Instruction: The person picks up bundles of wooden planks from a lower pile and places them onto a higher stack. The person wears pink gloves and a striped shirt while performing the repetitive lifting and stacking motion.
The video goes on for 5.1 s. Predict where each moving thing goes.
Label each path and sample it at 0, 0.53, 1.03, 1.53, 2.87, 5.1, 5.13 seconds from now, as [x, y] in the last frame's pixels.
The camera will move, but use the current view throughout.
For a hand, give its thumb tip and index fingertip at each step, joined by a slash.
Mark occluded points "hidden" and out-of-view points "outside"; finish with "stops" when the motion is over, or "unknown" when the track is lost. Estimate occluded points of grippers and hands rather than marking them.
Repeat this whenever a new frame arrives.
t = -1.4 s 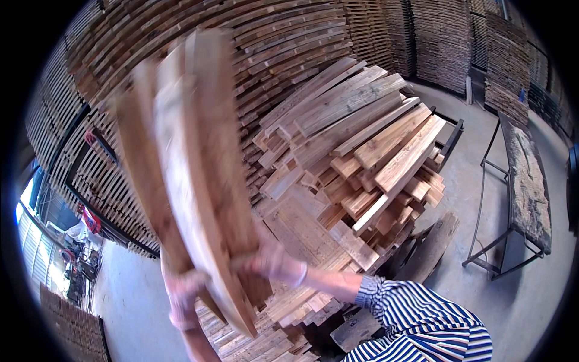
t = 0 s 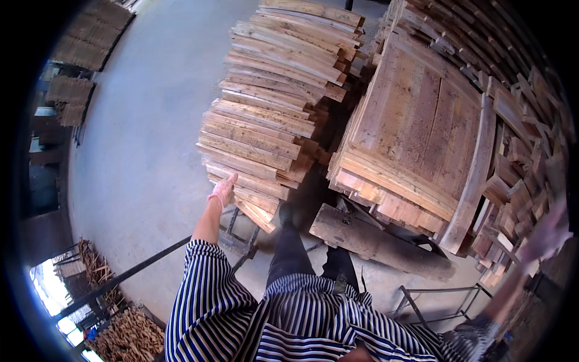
bundle of wooden planks: [249, 149] [244, 152] [238, 167] [237, 179] [550, 260] hidden hidden
left hand: [236, 175]/[236, 177] [245, 155]/[245, 163] [230, 176]/[244, 177] [235, 192]/[249, 191] [535, 262]/[539, 224] [253, 174]/[246, 174] [256, 176]/[245, 172]

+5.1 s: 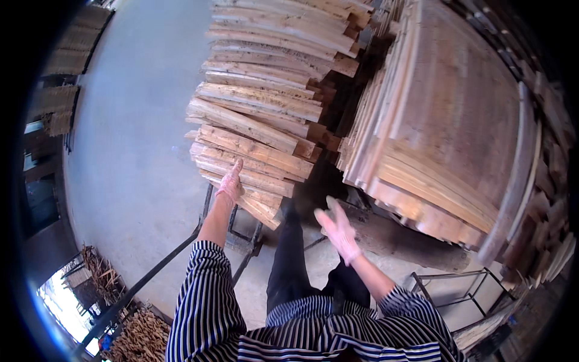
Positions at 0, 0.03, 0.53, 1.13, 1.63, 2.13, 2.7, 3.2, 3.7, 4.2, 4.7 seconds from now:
bundle of wooden planks: [252, 140] [252, 140] [250, 144] [239, 171] [238, 129] hidden hidden hidden hidden hidden hidden
bundle of wooden planks: hidden hidden hidden hidden hidden hidden hidden [248, 164] [248, 164] [238, 167] [235, 171]
left hand: [249, 162]/[241, 161] [253, 164]/[240, 158] [238, 146]/[249, 149] [237, 183]/[252, 182] [229, 180]/[246, 162] unknown
right hand: [324, 207]/[334, 196] [320, 191]/[331, 186] [302, 165]/[312, 162] [248, 204]/[267, 189] [277, 257]/[302, 200] unknown

